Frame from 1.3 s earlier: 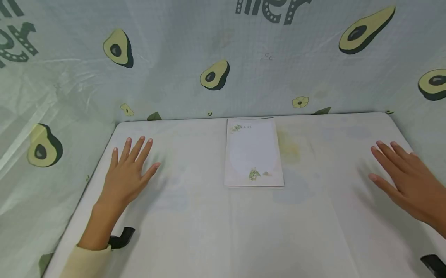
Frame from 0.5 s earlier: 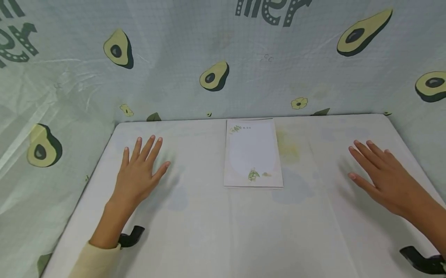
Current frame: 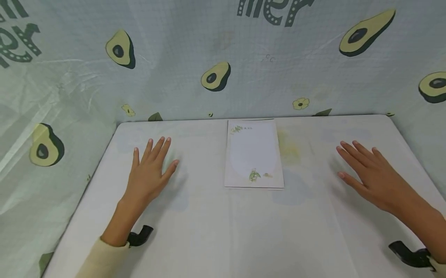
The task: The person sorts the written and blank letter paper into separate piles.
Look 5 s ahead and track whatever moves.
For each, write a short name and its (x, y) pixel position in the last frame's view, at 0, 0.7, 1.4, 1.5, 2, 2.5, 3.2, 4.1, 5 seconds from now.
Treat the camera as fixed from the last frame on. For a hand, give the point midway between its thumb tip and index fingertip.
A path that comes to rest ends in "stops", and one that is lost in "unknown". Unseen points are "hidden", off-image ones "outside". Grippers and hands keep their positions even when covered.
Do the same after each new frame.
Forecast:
pale pink floral letter paper: (254, 153) (254, 153) (254, 153) (254, 153) (254, 153) (254, 152) (253, 151) (264, 147) (291, 148)
left hand: (171, 152) (191, 151) (213, 154) (215, 154) (222, 155) (224, 154) (224, 150) (233, 147) (259, 149)
right hand: (335, 162) (308, 160) (285, 154) (283, 153) (278, 150) (277, 147) (274, 145) (289, 142) (318, 144)

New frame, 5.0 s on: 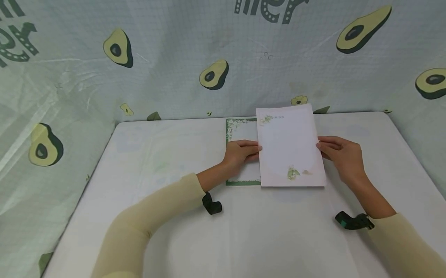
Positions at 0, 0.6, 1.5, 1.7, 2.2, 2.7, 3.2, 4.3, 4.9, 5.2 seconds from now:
pale pink floral letter paper: (289, 146) (303, 148) (315, 144) (316, 144) (320, 150) stops
left hand: (257, 146) (271, 146) (283, 142) (284, 142) (290, 148) (293, 150) (293, 147) (222, 145) (212, 150) (217, 148)
right hand: (316, 141) (330, 143) (342, 139) (343, 138) (342, 143) (346, 146) (347, 147) (303, 147) (281, 149) (279, 150)

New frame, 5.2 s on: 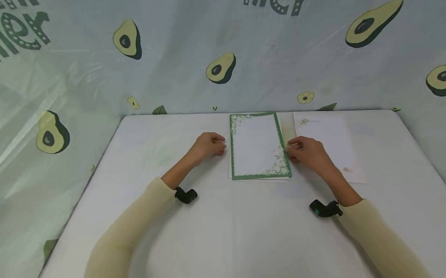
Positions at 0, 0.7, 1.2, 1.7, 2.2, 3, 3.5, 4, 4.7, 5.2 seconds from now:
green-bordered letter paper: (259, 145) (257, 145) (259, 145) (259, 143) (262, 131) (258, 124) (251, 125) (241, 127) (226, 130) (219, 135)
left hand: (222, 143) (228, 141) (230, 141) (233, 138) (232, 130) (227, 120) (220, 121) (211, 123) (196, 128) (188, 132)
right hand: (285, 146) (280, 149) (281, 145) (279, 140) (287, 128) (284, 124) (277, 125) (267, 127) (252, 127) (243, 132)

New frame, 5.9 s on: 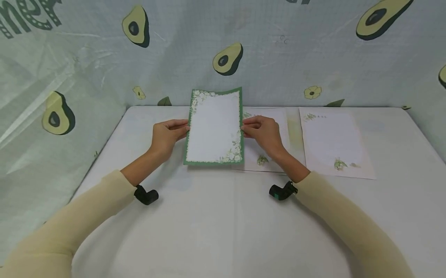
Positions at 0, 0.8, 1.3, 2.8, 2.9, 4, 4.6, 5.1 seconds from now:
green-bordered letter paper: (215, 128) (201, 134) (205, 136) stops
left hand: (186, 124) (174, 128) (177, 131) (179, 131) (178, 131) (207, 133) (229, 136) (232, 134)
right hand: (238, 125) (224, 131) (225, 132) (225, 134) (225, 134) (277, 128) (290, 137) (290, 135)

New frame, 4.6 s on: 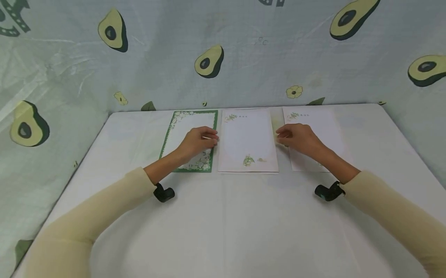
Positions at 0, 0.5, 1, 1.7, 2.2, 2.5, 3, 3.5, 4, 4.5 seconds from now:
left hand: (214, 138) (217, 137) (217, 135) (220, 133) (222, 132) (223, 133) (225, 131) (225, 133) (225, 130) (226, 129)
right hand: (274, 137) (275, 135) (272, 135) (271, 132) (272, 129) (270, 129) (271, 129) (273, 130) (273, 125) (275, 123)

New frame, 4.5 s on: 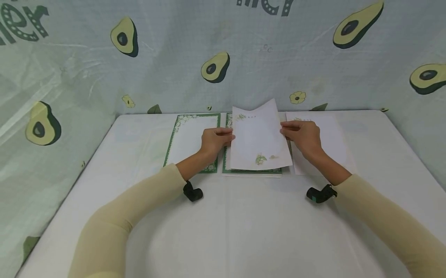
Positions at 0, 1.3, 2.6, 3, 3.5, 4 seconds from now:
pale pink floral letter paper: (258, 138) (273, 132) (289, 134) (296, 132) (303, 132) (310, 135)
left hand: (231, 133) (242, 128) (257, 132) (265, 130) (271, 125) (279, 131)
right hand: (278, 127) (297, 126) (314, 128) (323, 127) (329, 125) (334, 126)

